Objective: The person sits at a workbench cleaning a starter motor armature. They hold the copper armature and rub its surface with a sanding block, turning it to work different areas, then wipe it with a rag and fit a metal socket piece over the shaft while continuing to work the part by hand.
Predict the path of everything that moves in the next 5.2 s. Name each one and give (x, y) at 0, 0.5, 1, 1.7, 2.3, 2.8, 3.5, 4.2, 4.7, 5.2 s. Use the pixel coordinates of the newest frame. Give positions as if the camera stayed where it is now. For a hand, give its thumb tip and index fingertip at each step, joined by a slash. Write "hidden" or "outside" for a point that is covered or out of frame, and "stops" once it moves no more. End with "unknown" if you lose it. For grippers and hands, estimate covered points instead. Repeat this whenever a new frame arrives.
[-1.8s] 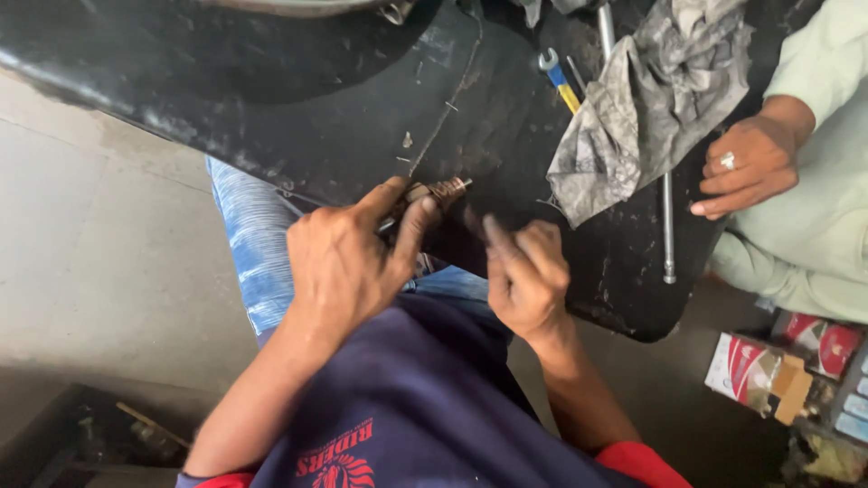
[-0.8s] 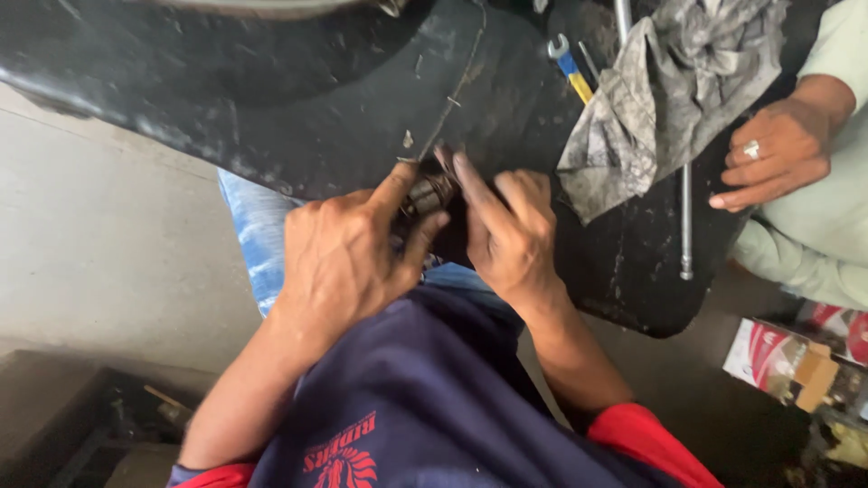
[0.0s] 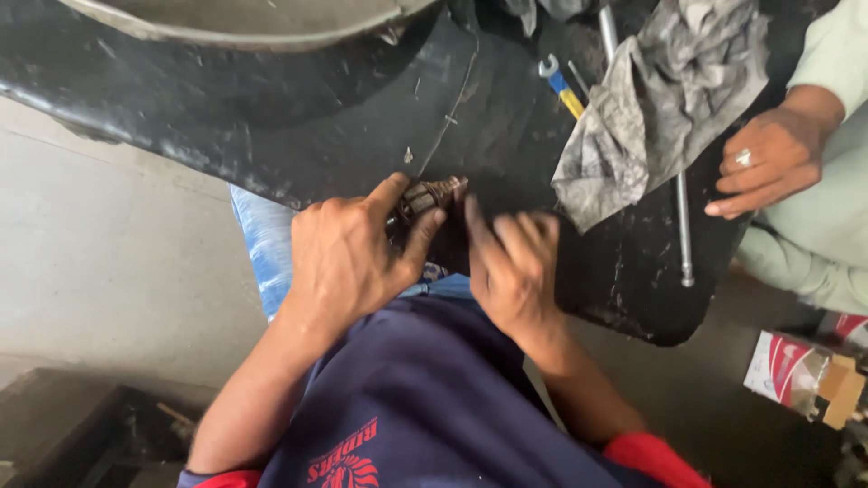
starter motor armature: (420, 201) (416, 209) (417, 194) (419, 192) (430, 214) (425, 214) (415, 202) (416, 196) (445, 201) (449, 216)
folded brown sandpaper: (461, 203) (469, 181) (457, 185) (456, 205) (470, 178) (478, 183) (456, 214) (501, 207) (528, 228) (526, 218)
left hand: (436, 216)/(401, 179) (426, 237)/(394, 183) (425, 221)/(397, 168) (430, 215)/(396, 166) (435, 241)/(411, 184) (434, 241)/(406, 187) (433, 225)/(389, 193) (429, 219)/(394, 173) (452, 227)/(429, 178) (456, 235)/(441, 185)
right hand: (474, 235)/(468, 196) (481, 212)/(485, 169) (475, 219)/(471, 176) (471, 235)/(464, 196) (490, 205)/(488, 165) (493, 210)/(494, 174) (477, 242)/(463, 211) (510, 225)/(503, 183) (540, 233)/(517, 227) (517, 227)/(542, 204)

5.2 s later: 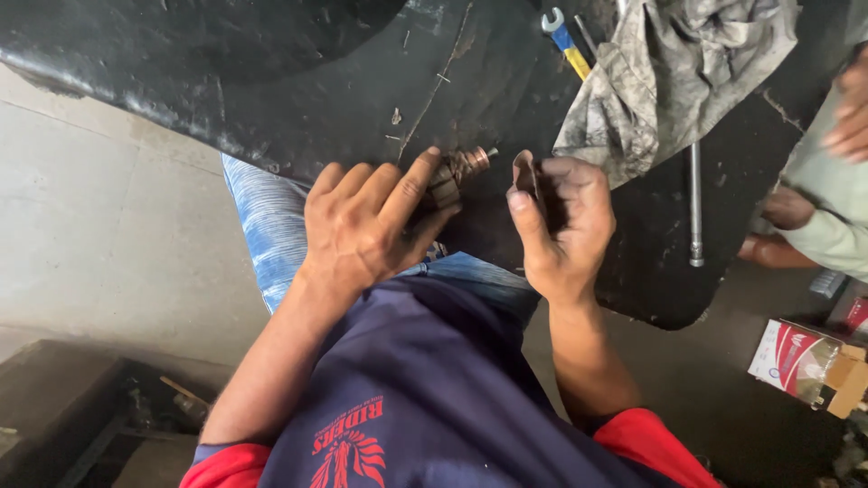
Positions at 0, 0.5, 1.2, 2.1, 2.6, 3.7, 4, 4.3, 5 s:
starter motor armature: (443, 180) (440, 191) (440, 178) (461, 209) (461, 211) (441, 227) (420, 233) (425, 254) (474, 173)
folded brown sandpaper: (528, 183) (487, 189) (493, 167) (501, 190) (500, 182) (586, 184) (526, 179) stops
dirty grey rag: (671, 79) (671, 79) (671, 79) (671, 79) (671, 79) (671, 79) (671, 79) (661, 79) (595, 67)
left hand: (451, 202)/(434, 145) (423, 221)/(451, 174) (427, 216)/(462, 161) (446, 244)/(440, 179) (437, 257)/(471, 197) (451, 251)/(428, 191) (425, 253)/(427, 211) (407, 267)/(441, 232) (504, 194)/(466, 160)
right hand: (518, 194)/(545, 168) (492, 197)/(501, 189) (508, 175)/(507, 163) (513, 195)/(516, 184) (509, 186)/(508, 170) (572, 182)/(587, 165) (552, 126)/(587, 73) (635, 131)/(655, 118) (592, 202)/(580, 169)

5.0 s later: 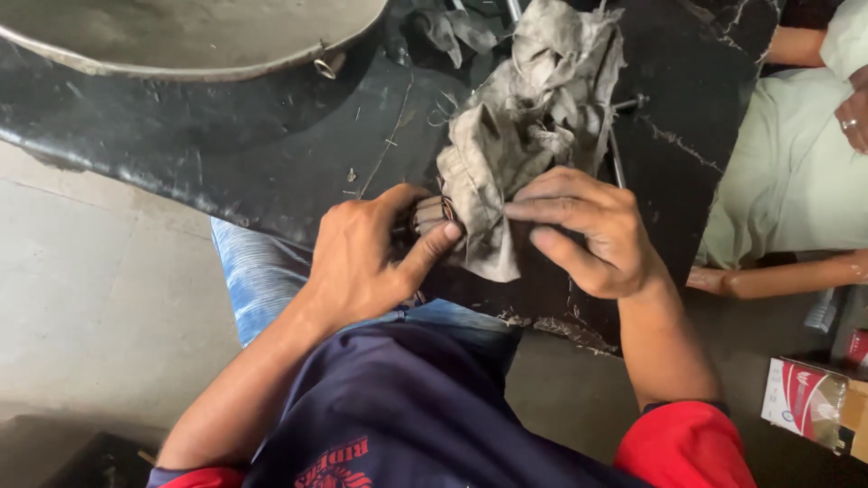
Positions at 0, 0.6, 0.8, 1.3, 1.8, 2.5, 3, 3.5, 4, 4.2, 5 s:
starter motor armature: (434, 217) (480, 245) (506, 233) (557, 189) (594, 166) (564, 178) (544, 150) (543, 146) (538, 150) (543, 116) (486, 137)
dirty grey rag: (529, 129) (551, 135) (549, 130) (572, 127) (585, 119) (574, 122) (660, 129) (646, 163) (621, 170) (676, 146) (649, 88)
left hand: (458, 233)/(430, 207) (484, 285)/(476, 206) (492, 255)/(508, 191) (592, 166)/(556, 188) (556, 177)/(607, 134) (538, 182)/(592, 120) (531, 171)/(558, 93) (552, 160)/(558, 133) (540, 139)/(554, 140) (543, 103)/(560, 102) (471, 99)/(534, 133)
right hand: (539, 238)/(526, 211) (526, 278)/(536, 244) (546, 257)/(541, 225) (614, 189)/(635, 173) (635, 153)/(586, 171) (618, 153)/(616, 135) (727, 76)/(689, 72) outside/(840, 64) outside outside/(863, 170) (683, 167)/(716, 157)

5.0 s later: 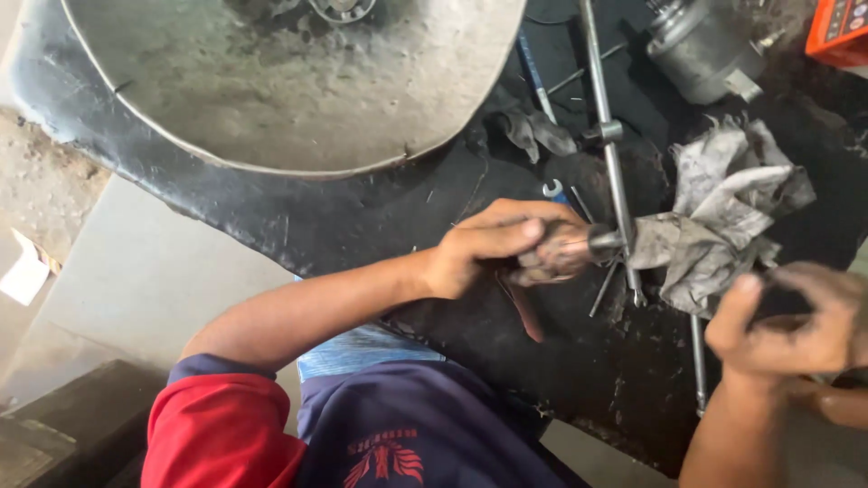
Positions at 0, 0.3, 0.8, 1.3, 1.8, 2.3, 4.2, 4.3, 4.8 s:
starter motor armature: (545, 249) (598, 284) (688, 300) (618, 292) (466, 304) (462, 302) (473, 315) (472, 322) (474, 305)
long thin bolt: (602, 290) (602, 290) (602, 290) (602, 280) (601, 270) (620, 307) (597, 263) stops
thin flat-tipped metal rod: (583, 70) (583, 70) (583, 70) (583, 70) hidden hidden hidden hidden (645, 250)
thick chrome T-handle socket wrench: (608, 131) (608, 131) (608, 131) (608, 131) (608, 131) (608, 131) hidden hidden (649, 171)
left hand: (535, 224)/(592, 245) (594, 325)/(612, 255) (557, 213)/(568, 140) (584, 333)/(592, 244) (485, 323)/(461, 273) (478, 311)/(464, 273) (480, 326)/(472, 289) (479, 329)/(471, 292) (476, 317)/(472, 276)
right hand: (749, 279)/(789, 273) (635, 326)/(634, 235) (709, 320)/(699, 270) (638, 307)/(660, 273) (598, 275)/(619, 272) (623, 318)/(625, 312) unknown

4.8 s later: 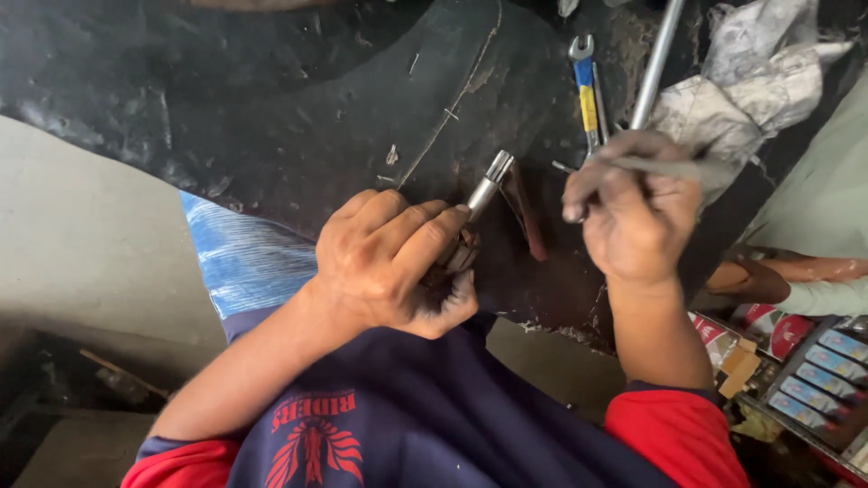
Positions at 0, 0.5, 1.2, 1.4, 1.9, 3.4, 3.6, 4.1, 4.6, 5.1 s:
starter motor armature: (458, 248) (451, 218) (444, 174) (443, 164) (446, 160) (438, 131) (437, 133) (438, 136) (455, 145) (460, 144)
thin flat-tipped metal rod: (658, 167) (543, 110) (498, 81) (497, 69) (547, 99) (400, 32) (391, 20) (390, 25) (427, 30) (421, 24)
left hand: (458, 261)/(458, 209) (451, 240)/(455, 189) (436, 199)/(442, 165) (433, 186)/(439, 160) (436, 183)/(441, 156) (436, 174)/(431, 132) (437, 174)/(431, 136) (440, 177)/(434, 139) (457, 200)/(454, 148) (460, 196)/(460, 137)
right hand: (629, 163)/(609, 160) (575, 195)/(571, 177) (550, 178)/(563, 165) (561, 180)/(562, 165) (629, 240)/(602, 168) (479, 192)/(499, 160) (475, 180)/(495, 154) (482, 177)/(499, 154) (513, 157)/(525, 135) (505, 167)/(519, 150)

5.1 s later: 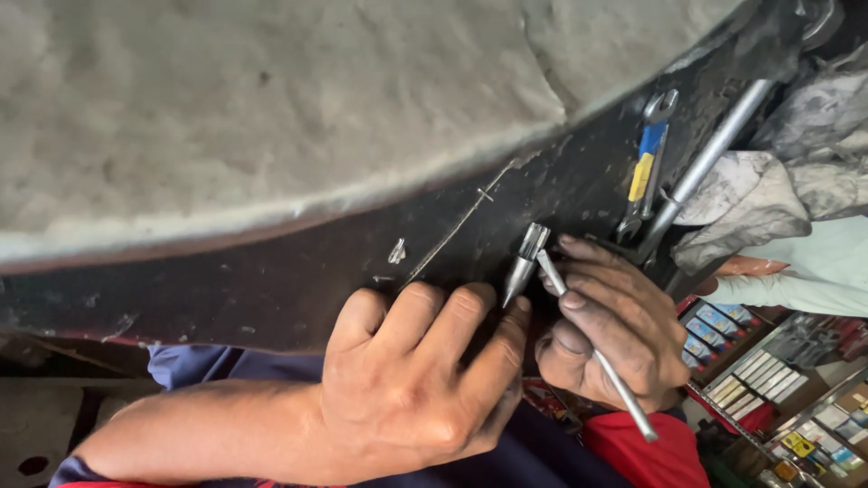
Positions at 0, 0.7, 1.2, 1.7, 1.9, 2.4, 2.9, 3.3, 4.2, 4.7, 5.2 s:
starter motor armature: (513, 290) (523, 292) (523, 293) (527, 278) (528, 277) (528, 274) (535, 289) (529, 287) (513, 331) (511, 303) (515, 301)
thin flat-tipped metal rod: (597, 346) (609, 349) (609, 315) (610, 328) (599, 296) (611, 319) (652, 279) (618, 306) (626, 350) (592, 330) (575, 298)
left hand: (508, 358)/(521, 296) (520, 379)/(534, 302) (520, 365)/(546, 300) (527, 344)/(530, 313) (527, 346)/(529, 316) (542, 343)/(536, 314) (508, 367)/(555, 323) (507, 368)/(557, 324) (484, 414)/(549, 378) (489, 391)/(535, 354) (491, 398)/(540, 356)
right hand: (568, 324)/(582, 291) (585, 328)/(593, 296) (586, 283)/(594, 261) (582, 307)/(590, 282) (573, 277)/(583, 254) (581, 294)/(588, 271) (622, 257)/(612, 236) (599, 286)/(592, 262) (607, 330)/(600, 296) (555, 307)/(563, 286) (548, 269)/(552, 251)

